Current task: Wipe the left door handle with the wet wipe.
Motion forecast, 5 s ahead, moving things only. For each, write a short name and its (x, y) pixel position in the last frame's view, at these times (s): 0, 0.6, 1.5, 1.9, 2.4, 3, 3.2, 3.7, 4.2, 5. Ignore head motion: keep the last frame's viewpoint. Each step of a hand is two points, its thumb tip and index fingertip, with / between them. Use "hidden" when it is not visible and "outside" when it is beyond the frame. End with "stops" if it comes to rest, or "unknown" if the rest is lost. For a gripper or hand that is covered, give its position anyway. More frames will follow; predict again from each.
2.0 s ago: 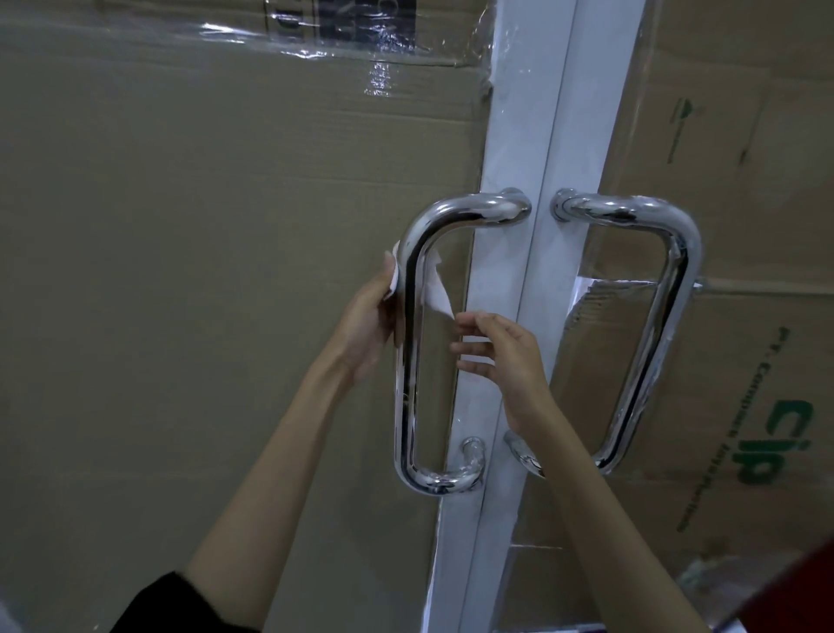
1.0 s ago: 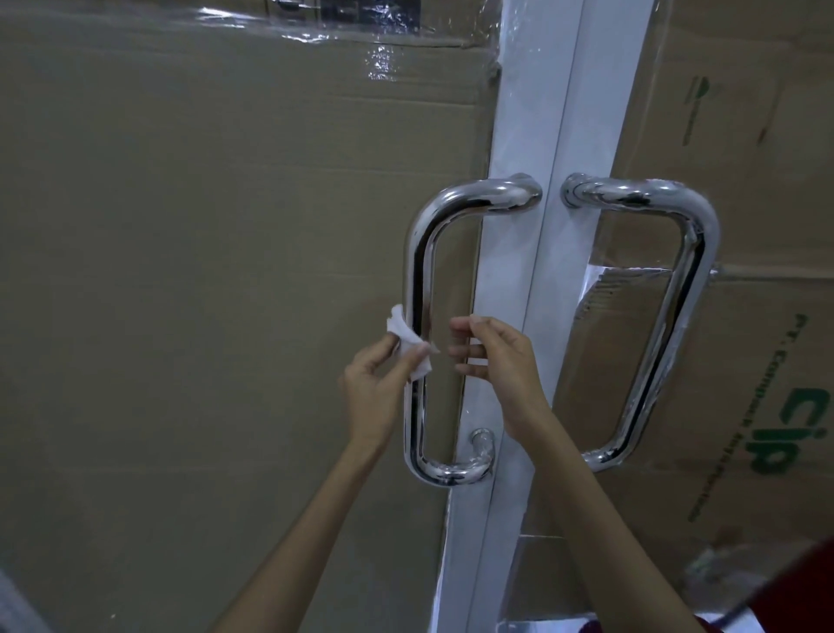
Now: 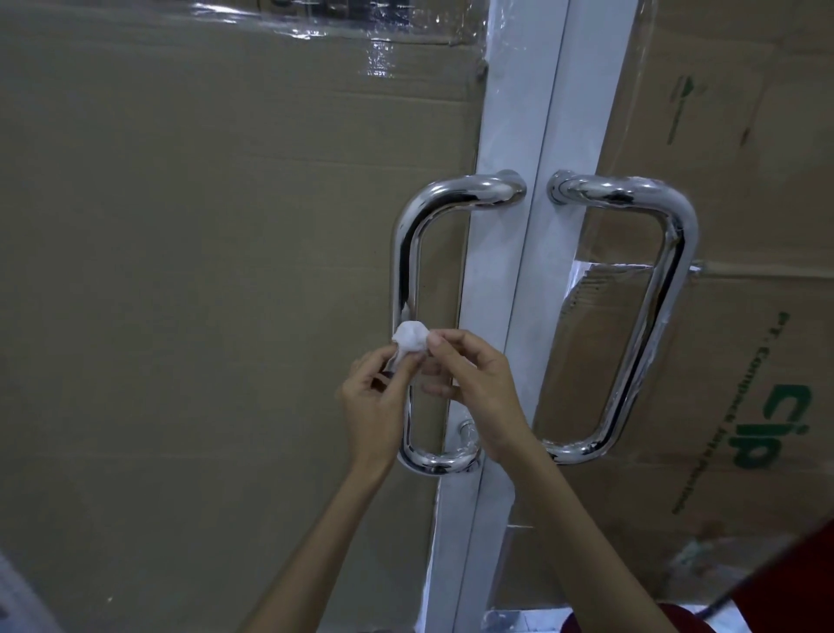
white wet wipe: (410, 337) (449, 357) (429, 303) (412, 401) (416, 365) (416, 364) (412, 415) (405, 367) (380, 379) (381, 416)
left hand: (416, 351)/(415, 359) (442, 334)/(452, 352) (388, 319)/(382, 291) (393, 325)/(399, 307) (393, 325)/(401, 310) (393, 324)/(400, 309) (392, 325)/(397, 311) (355, 340)/(370, 332) (344, 337)/(362, 332) (342, 368)/(361, 364)
right hand: (430, 340)/(422, 338) (455, 360)/(467, 360) (443, 305)/(456, 280) (418, 371)/(409, 411) (441, 336)/(383, 342) (440, 353)/(390, 349) (425, 387)/(394, 391) (377, 413)/(416, 350) (396, 416)/(384, 361) (401, 456)/(387, 399)

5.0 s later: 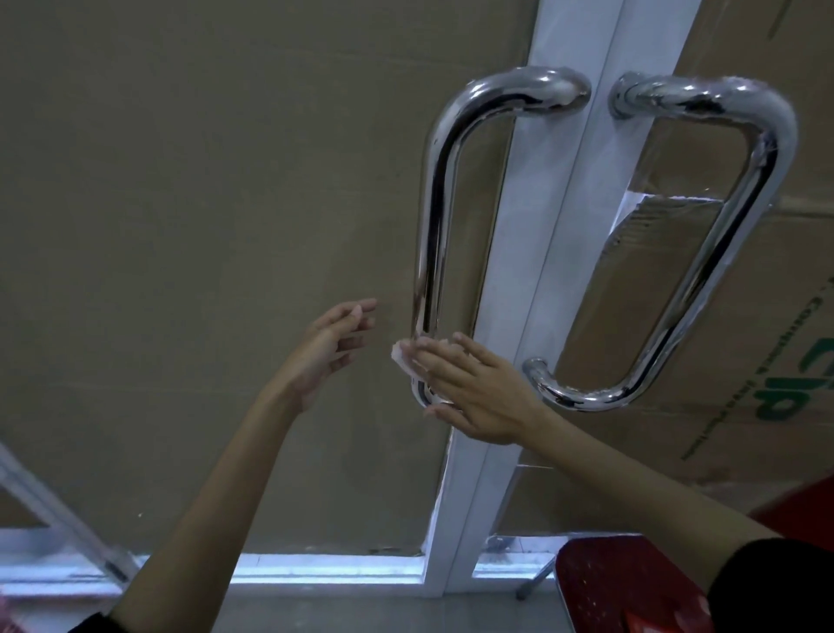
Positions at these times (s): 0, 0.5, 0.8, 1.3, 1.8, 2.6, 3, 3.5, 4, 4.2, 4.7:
white wet wipe: (403, 358) (439, 348) (442, 357) (433, 362) (431, 343) (429, 379) (392, 372) (410, 347) (412, 358) (408, 382) (412, 357)
left hand: (361, 306)/(381, 302) (387, 321)/(408, 320) (398, 317)/(420, 331) (382, 306)/(409, 313) (387, 303)/(408, 301) (399, 324)/(396, 312) (387, 345)/(394, 338) (403, 343)/(413, 329) (418, 360)/(409, 332) (414, 350)/(415, 326) (406, 338)/(421, 337)
right hand: (423, 398)/(409, 340) (416, 352)/(451, 335) (461, 332)/(408, 335) (448, 327)/(420, 332) (452, 324)/(420, 335) (438, 361)/(436, 367) (399, 352)/(388, 339) (492, 334)/(478, 327) (473, 340)/(458, 336) (468, 340)/(455, 337) (481, 349)/(464, 345)

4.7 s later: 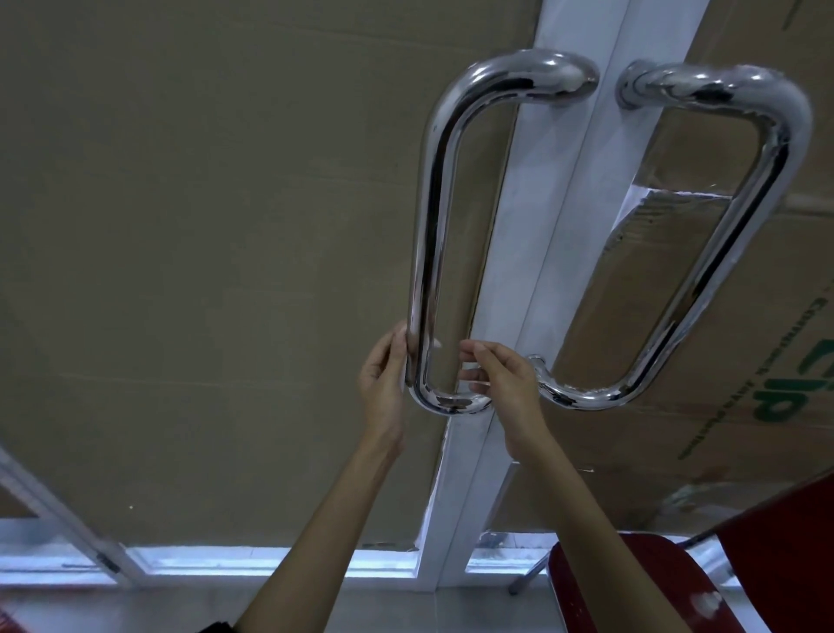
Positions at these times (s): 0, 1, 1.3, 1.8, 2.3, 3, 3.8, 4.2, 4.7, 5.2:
white wet wipe: (408, 352) (440, 387) (451, 371) (467, 355) (434, 367) (437, 398) (410, 403) (427, 388) (408, 390) (412, 329)
left hand: (402, 333)/(417, 332) (430, 383)/(423, 379) (428, 370)/(416, 361) (417, 360)/(414, 347) (365, 324)/(372, 315) (386, 329)/(390, 314) (402, 348)/(403, 330) (392, 361)/(399, 358) (390, 387)/(395, 388) (399, 320)/(400, 299)
right hand: (478, 345)/(461, 341) (438, 386)/(430, 377) (465, 357)/(471, 346) (475, 337)/(474, 332) (436, 373)/(437, 341) (382, 444)/(417, 392) (447, 363)/(420, 378) (437, 383)/(425, 360) (418, 388)/(385, 380) (477, 363)/(450, 364)

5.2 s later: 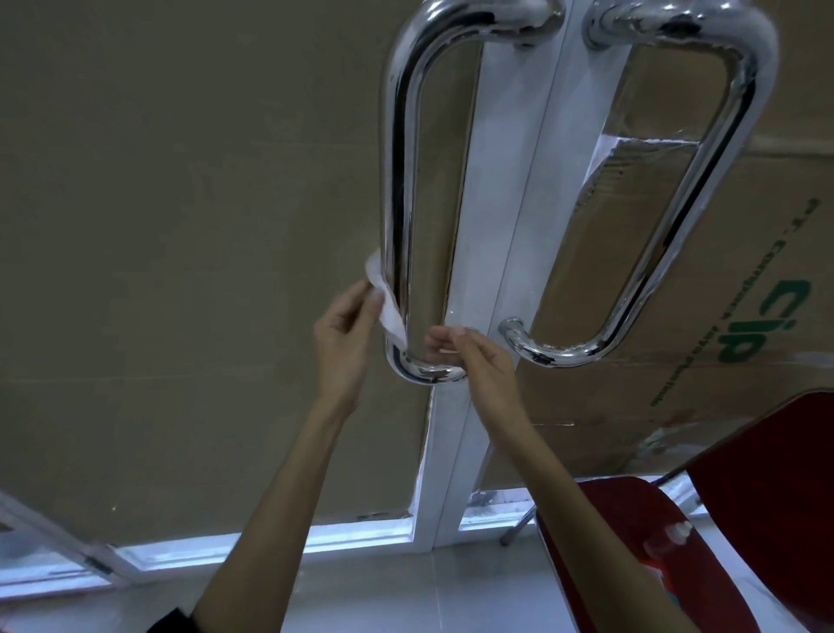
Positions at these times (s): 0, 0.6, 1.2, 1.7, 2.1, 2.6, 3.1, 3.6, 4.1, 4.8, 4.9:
white wet wipe: (387, 300) (403, 345) (420, 367) (416, 360) (413, 357) (430, 360) (483, 364) (416, 319) (413, 351) stops
left hand: (373, 292)/(372, 270) (410, 349)/(391, 323) (417, 356)/(400, 353) (416, 352)/(388, 347) (410, 350)/(372, 348) (426, 353)/(414, 354) (481, 361)/(505, 371) (393, 346)/(374, 324) (407, 343)/(413, 329) stops
right hand: (456, 329)/(429, 332) (464, 332)/(438, 341) (480, 343)/(456, 354) (532, 355)/(506, 364) (542, 357)/(516, 365) (538, 360)/(513, 371) (491, 393)/(486, 381) (410, 340)/(397, 345) (417, 370)/(408, 352) (409, 372)/(412, 353) (419, 382)/(418, 357)

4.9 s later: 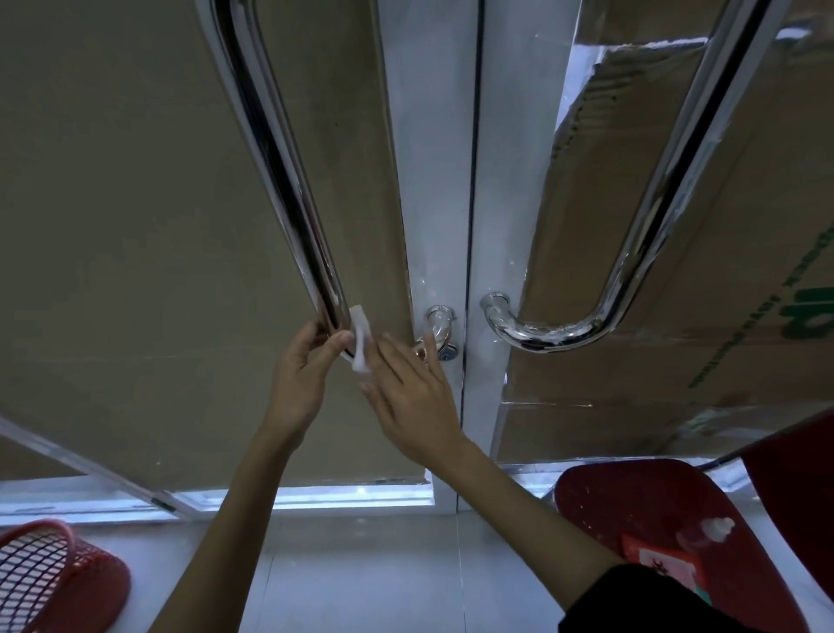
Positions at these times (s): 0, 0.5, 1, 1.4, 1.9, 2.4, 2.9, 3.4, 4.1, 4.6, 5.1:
white wet wipe: (361, 338) (403, 347) (461, 319) (449, 347) (438, 312) (410, 322) (394, 342) (432, 309) (459, 361) (489, 324) (509, 312)
left hand: (348, 333)/(356, 314) (384, 342)/(390, 339) (383, 344)/(388, 342) (385, 344)/(389, 343) (386, 344)/(386, 339) (385, 346)/(389, 340) (383, 345)/(390, 342) (382, 353)/(405, 373) (443, 349)/(455, 328) (486, 314)/(468, 306) (517, 325)/(518, 317)
right hand: (366, 371)/(373, 341) (422, 376)/(421, 340) (445, 335)/(450, 327) (445, 327)/(433, 332) (428, 334)/(428, 323) (406, 343)/(427, 337) (398, 344)/(400, 337) (443, 329)/(433, 326) (472, 358)/(451, 355) (547, 348)/(527, 352) (577, 342)/(553, 346)

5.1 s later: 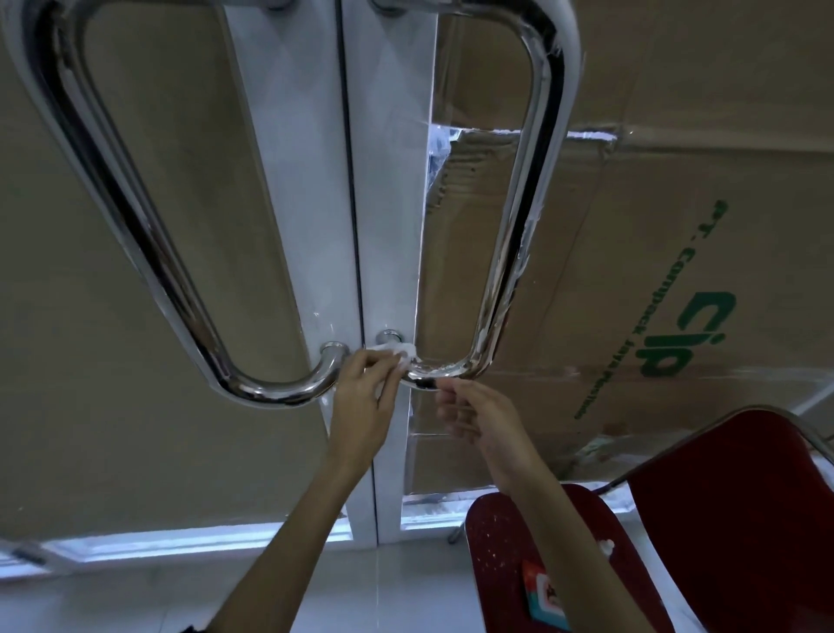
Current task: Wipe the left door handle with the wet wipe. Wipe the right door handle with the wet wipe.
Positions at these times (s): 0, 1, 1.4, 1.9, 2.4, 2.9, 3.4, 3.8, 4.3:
white wet wipe: (395, 351) (419, 356) (444, 359) (441, 368) (414, 388) (401, 391) (388, 348) (448, 360) (442, 389)
left hand: (401, 364)/(404, 356) (412, 361)/(414, 353) (437, 371)/(443, 359) (442, 385)/(445, 360) (405, 385)/(403, 380) (417, 390)/(418, 375) (389, 364)/(394, 350) (441, 346)/(445, 351) (440, 378)/(451, 383)
right hand: (452, 382)/(433, 384) (499, 383)/(474, 385) (498, 390)/(475, 393) (495, 387)/(471, 390) (475, 380)/(452, 384) (494, 371)/(468, 370) (483, 391)/(461, 389) (493, 398)/(471, 392) (474, 402)/(460, 397)

